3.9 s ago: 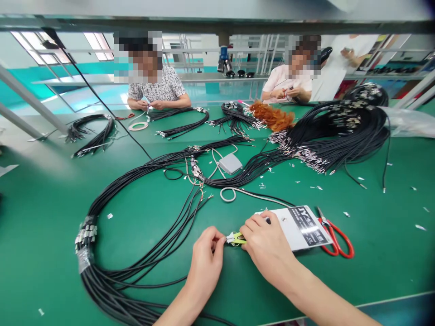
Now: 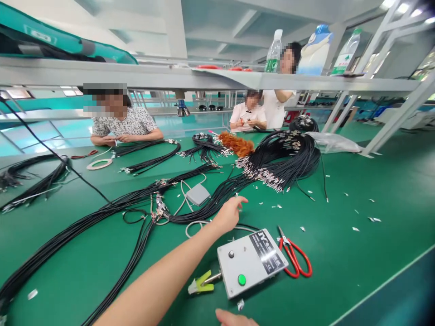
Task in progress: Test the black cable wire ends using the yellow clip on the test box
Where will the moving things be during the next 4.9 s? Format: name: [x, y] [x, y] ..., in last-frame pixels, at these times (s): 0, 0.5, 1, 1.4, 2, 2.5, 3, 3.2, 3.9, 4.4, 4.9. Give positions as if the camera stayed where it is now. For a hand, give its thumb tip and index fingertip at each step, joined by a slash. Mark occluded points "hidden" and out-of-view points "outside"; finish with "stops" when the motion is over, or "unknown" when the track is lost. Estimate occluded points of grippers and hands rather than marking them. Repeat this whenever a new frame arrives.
black cable: hidden outside outside outside outside outside outside outside [175, 309] [179, 297] [181, 298]
left hand: [245, 206]/[249, 205] outside outside outside outside outside [189, 325]/outside [184, 325]/outside [182, 299]/[181, 312] [188, 289]/[186, 301] [188, 288]/[187, 299]

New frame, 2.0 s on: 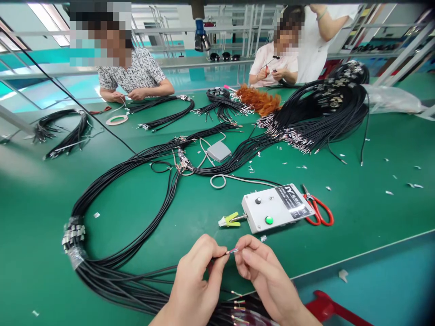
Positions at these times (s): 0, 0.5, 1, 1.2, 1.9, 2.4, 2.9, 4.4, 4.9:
black cable: [219, 255] [213, 250] [211, 248] [212, 247] [207, 232] [209, 225] [211, 226] hidden hidden
left hand: [222, 252]/[226, 264] [226, 248]/[220, 256] [223, 241]/[221, 246] [218, 242]/[220, 250] [213, 226]/[213, 234] [216, 220]/[215, 228] [217, 220]/[216, 227] unknown
right hand: [242, 250]/[237, 251] [226, 244]/[225, 254] [226, 243]/[227, 254] [231, 244]/[230, 254] [235, 221]/[233, 220] [235, 219]/[236, 223] [270, 225]/[264, 221] unknown

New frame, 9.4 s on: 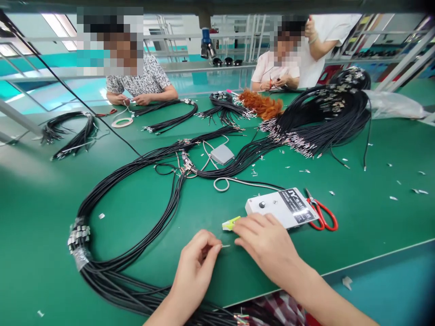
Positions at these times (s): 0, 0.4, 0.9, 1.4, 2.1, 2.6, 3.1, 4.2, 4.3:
black cable: [212, 247] [211, 231] [215, 229] [214, 229] [128, 168] hidden hidden hidden hidden
black cable: hidden hidden hidden hidden hidden [221, 270] [217, 262] stops
left hand: [219, 244]/[220, 257] [218, 227]/[217, 235] [222, 225]/[220, 234] [221, 226]/[219, 233] [154, 171]/[157, 174] [223, 272]/[226, 280] [225, 260]/[227, 272] [220, 263]/[226, 274] [219, 261]/[226, 274]
right hand: [236, 238]/[233, 235] [240, 221]/[241, 227] [239, 224]/[238, 223] [284, 240]/[276, 241] unknown

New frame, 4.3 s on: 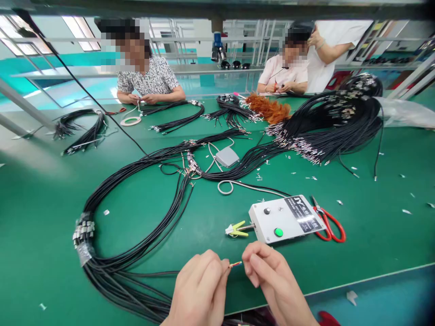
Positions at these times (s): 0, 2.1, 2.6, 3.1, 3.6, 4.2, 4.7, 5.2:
black cable: [220, 269] [220, 255] [221, 260] [219, 259] [217, 254] [217, 233] stops
right hand: [249, 255]/[242, 263] [231, 257]/[231, 264] [228, 259]/[229, 270] [233, 259]/[233, 269] [235, 246]/[235, 245] [243, 227]/[245, 233] [243, 228]/[244, 232] [293, 249]/[284, 248]

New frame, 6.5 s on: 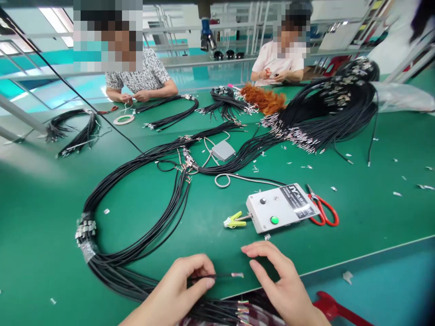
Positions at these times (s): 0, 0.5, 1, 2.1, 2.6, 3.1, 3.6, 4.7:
black cable: [213, 276] [216, 254] [213, 249] [217, 247] [217, 248] [213, 228] [215, 226] [150, 186]
left hand: [211, 281]/[211, 287] [223, 251]/[223, 265] [224, 248]/[220, 256] [226, 244]/[226, 253] [223, 243]/[223, 254] [221, 223]/[218, 230] [223, 221]/[221, 229] [151, 174]/[144, 178]
right hand: [254, 262]/[247, 260] [239, 244]/[234, 251] [229, 245]/[228, 252] [232, 245]/[232, 255] [232, 241]/[233, 241] [241, 218]/[240, 223] [240, 223]/[238, 218] [271, 259]/[264, 259]

